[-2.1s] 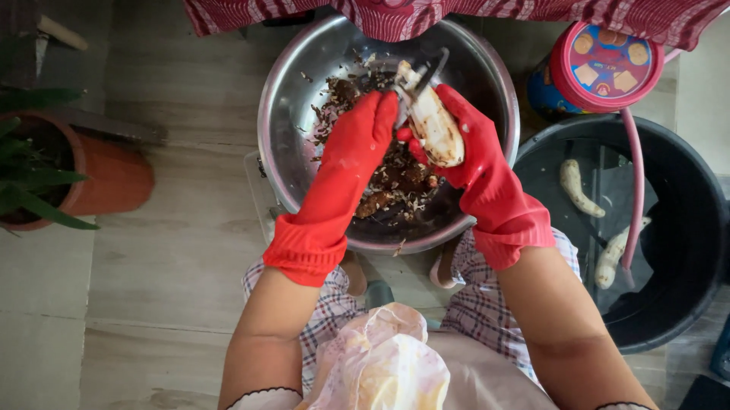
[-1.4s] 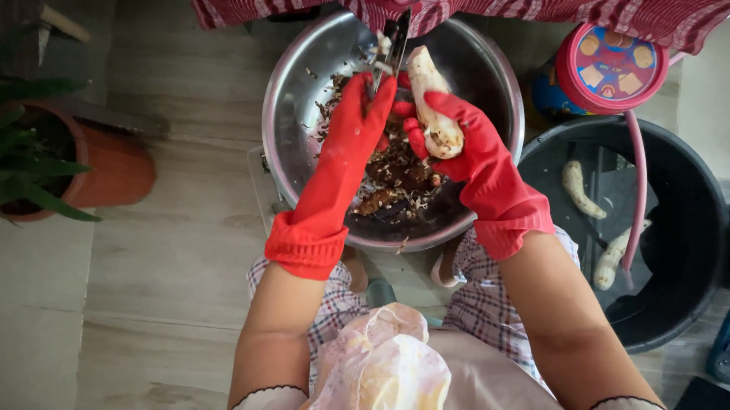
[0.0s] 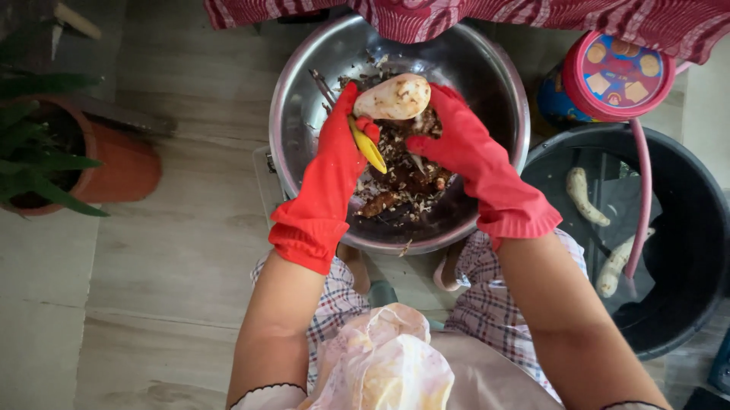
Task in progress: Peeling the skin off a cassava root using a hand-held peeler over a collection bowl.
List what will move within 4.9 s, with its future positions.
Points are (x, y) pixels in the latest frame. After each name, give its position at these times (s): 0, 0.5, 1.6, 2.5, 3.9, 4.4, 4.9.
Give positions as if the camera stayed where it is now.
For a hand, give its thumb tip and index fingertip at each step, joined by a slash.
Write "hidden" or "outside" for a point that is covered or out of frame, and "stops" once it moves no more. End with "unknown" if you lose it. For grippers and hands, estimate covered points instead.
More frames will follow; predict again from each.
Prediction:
yellow-handled peeler: (354, 125) (384, 133) (364, 113) (333, 105) (314, 104) (340, 125) (360, 165)
peeled white cassava root: (394, 98) (445, 100) (555, 217) stops
long brown cassava root: hidden hidden (379, 101) (379, 101) (393, 88) (409, 146) (400, 181)
left hand: (352, 87)/(361, 98) (393, 99)/(406, 109) (373, 88)/(387, 83) (341, 84)/(353, 78) (320, 82)/(334, 78) (331, 79)/(350, 92) (356, 153)/(356, 157)
right hand: (412, 144)/(412, 87) (469, 62)/(456, 50) (544, 236)/(559, 239) (413, 148)/(395, 114) (404, 95)/(397, 115) (417, 166)/(405, 177) (418, 198)/(413, 207)

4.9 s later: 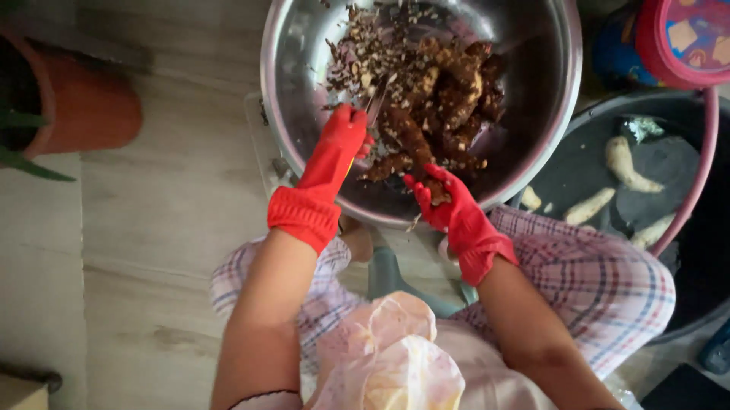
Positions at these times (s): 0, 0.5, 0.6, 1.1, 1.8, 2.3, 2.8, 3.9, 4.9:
yellow-handled peeler: (367, 123) (378, 124) (370, 111) (367, 105) (417, 131) (407, 111) (404, 100) (392, 106) (378, 82)
long brown cassava root: (413, 146) (415, 117) (413, 115) (412, 111) (420, 120) (427, 128) (422, 118) stops
left hand: (364, 109)/(364, 114) (375, 118)/(376, 125) (367, 108)/(368, 120) (361, 100)/(356, 104) (412, 129)/(406, 137) (421, 139)/(411, 154) (400, 100)/(392, 112) (386, 105)/(380, 111) (383, 126)/(374, 103)
right hand: (431, 167)/(426, 177) (454, 151)/(444, 153) (455, 145)/(449, 149) (449, 137)/(446, 141) (451, 136)/(449, 140) (456, 149)/(454, 150) (446, 147)/(443, 143) (469, 142)/(446, 150) (446, 154)/(444, 154)

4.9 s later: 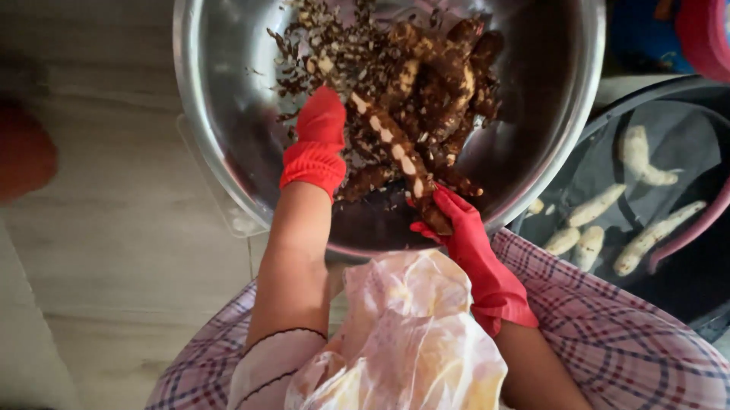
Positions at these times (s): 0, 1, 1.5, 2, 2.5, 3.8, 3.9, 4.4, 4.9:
yellow-handled peeler: (341, 96) (334, 96) (378, 131) (369, 116) (359, 99) (381, 124) (395, 147) (353, 112) (348, 80)
left hand: (354, 151)/(339, 121) (324, 91)/(320, 101) (369, 134)/(364, 131) (367, 127)/(362, 135) (355, 99)/(347, 106) (373, 128)/(369, 139) (387, 150)/(381, 159) (350, 101)/(343, 110) (337, 67)/(331, 75)
right hand: (433, 190)/(430, 184) (431, 193)/(433, 174) (442, 183)/(433, 183) (450, 181)/(429, 193) (460, 176)/(445, 201) (465, 180)/(448, 201) (464, 180)/(450, 199) (419, 204)/(433, 185) (458, 191)/(425, 203)

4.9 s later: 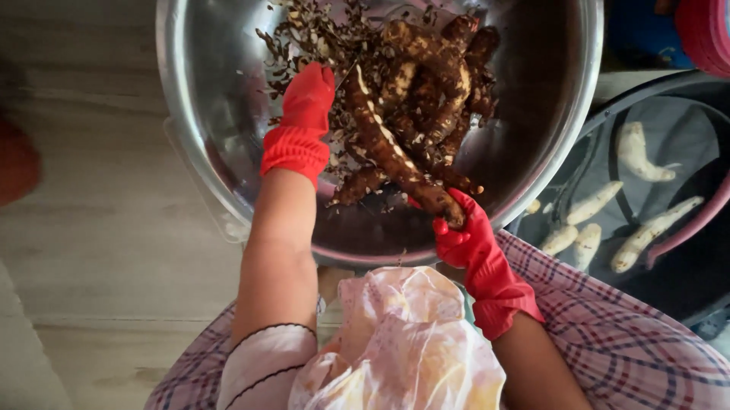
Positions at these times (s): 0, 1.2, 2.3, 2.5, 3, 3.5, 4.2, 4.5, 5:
yellow-handled peeler: (339, 80) (343, 84) (389, 176) (371, 138) (405, 190) (354, 180) (380, 171) (412, 210) (426, 209)
long brown cassava root: (388, 150) (396, 153) (386, 151) (394, 154) (392, 150) (388, 156) (398, 165) (389, 156) (389, 154)
left hand: (328, 67)/(321, 75) (338, 77)/(328, 80) (370, 188)/(368, 172) (368, 145)/(362, 149) (395, 186)/(379, 188) (362, 168)/(351, 166) (380, 182)/(370, 196) (408, 224)/(394, 233) (425, 226)/(406, 235)
right hand: (454, 192)/(421, 205) (458, 194)/(467, 227) (450, 197)/(463, 230) (450, 198)/(459, 229) (448, 199)/(455, 223) (441, 197)/(426, 208) (452, 184)/(434, 201) (443, 187)/(428, 193) (440, 184)/(409, 190)

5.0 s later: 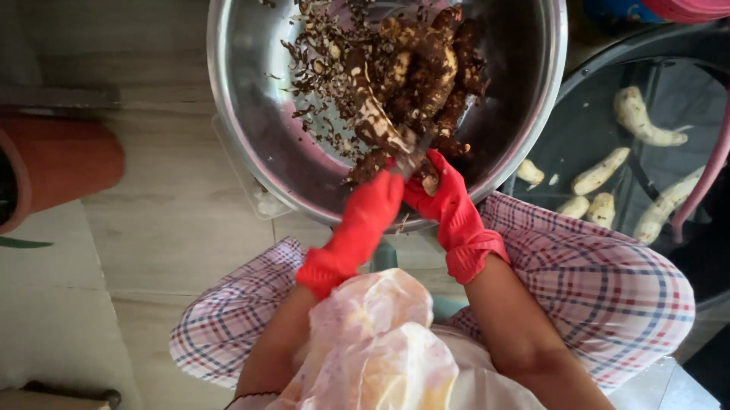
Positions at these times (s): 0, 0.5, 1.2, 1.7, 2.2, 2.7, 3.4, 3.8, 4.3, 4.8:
yellow-handled peeler: (406, 164) (390, 154) (429, 173) (420, 149) (428, 162) (423, 170) (400, 144) (402, 134) (421, 163) (427, 177)
long brown cassava root: (380, 125) (382, 122) (388, 120) (386, 110) (383, 114) (384, 110) (380, 106) (378, 100) (378, 104) (385, 99)
left hand: (403, 176)/(393, 191) (394, 165)/(386, 172) (423, 185)/(406, 191) (411, 161)/(406, 174) (415, 176)/(411, 190) (416, 177)/(407, 191) (397, 148)/(393, 165) (400, 144)/(395, 161) (412, 168)/(403, 179) (424, 184)/(412, 194)
right hand: (426, 150)/(400, 157) (435, 144)/(409, 149) (431, 139)/(417, 142) (463, 124)/(431, 128) (471, 124)/(428, 133) (480, 120)/(431, 123) (471, 126)/(425, 133) (478, 132)/(431, 136) (455, 133)/(434, 145) (478, 132)/(430, 133)

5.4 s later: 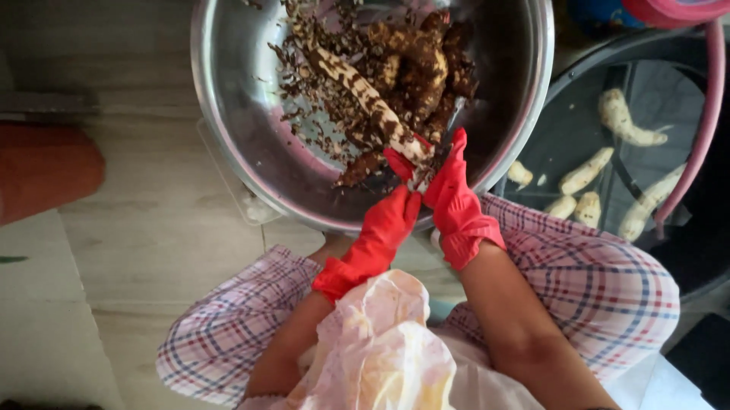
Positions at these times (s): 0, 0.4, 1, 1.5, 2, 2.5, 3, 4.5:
yellow-handled peeler: (419, 182) (416, 180) (415, 168) (411, 156) (382, 121) (395, 142) (398, 138) (367, 163)
long brown cassava root: (373, 104) (370, 103) (372, 97) (374, 99) (365, 93) (366, 92) (365, 99) (378, 130)
left hand: (413, 190)/(408, 195) (412, 190)/(405, 193) (412, 177)/(397, 188) (401, 169)/(399, 180) (381, 127)/(374, 144) (387, 143)/(377, 153) (393, 145)/(386, 157) (369, 128)/(381, 136)
right hand: (464, 126)/(417, 131) (464, 128)/(418, 129) (469, 128)/(422, 124) (443, 132)/(423, 133) (409, 157)/(439, 133) (406, 165)/(446, 129) (407, 164)/(438, 129) (417, 168)/(425, 130)

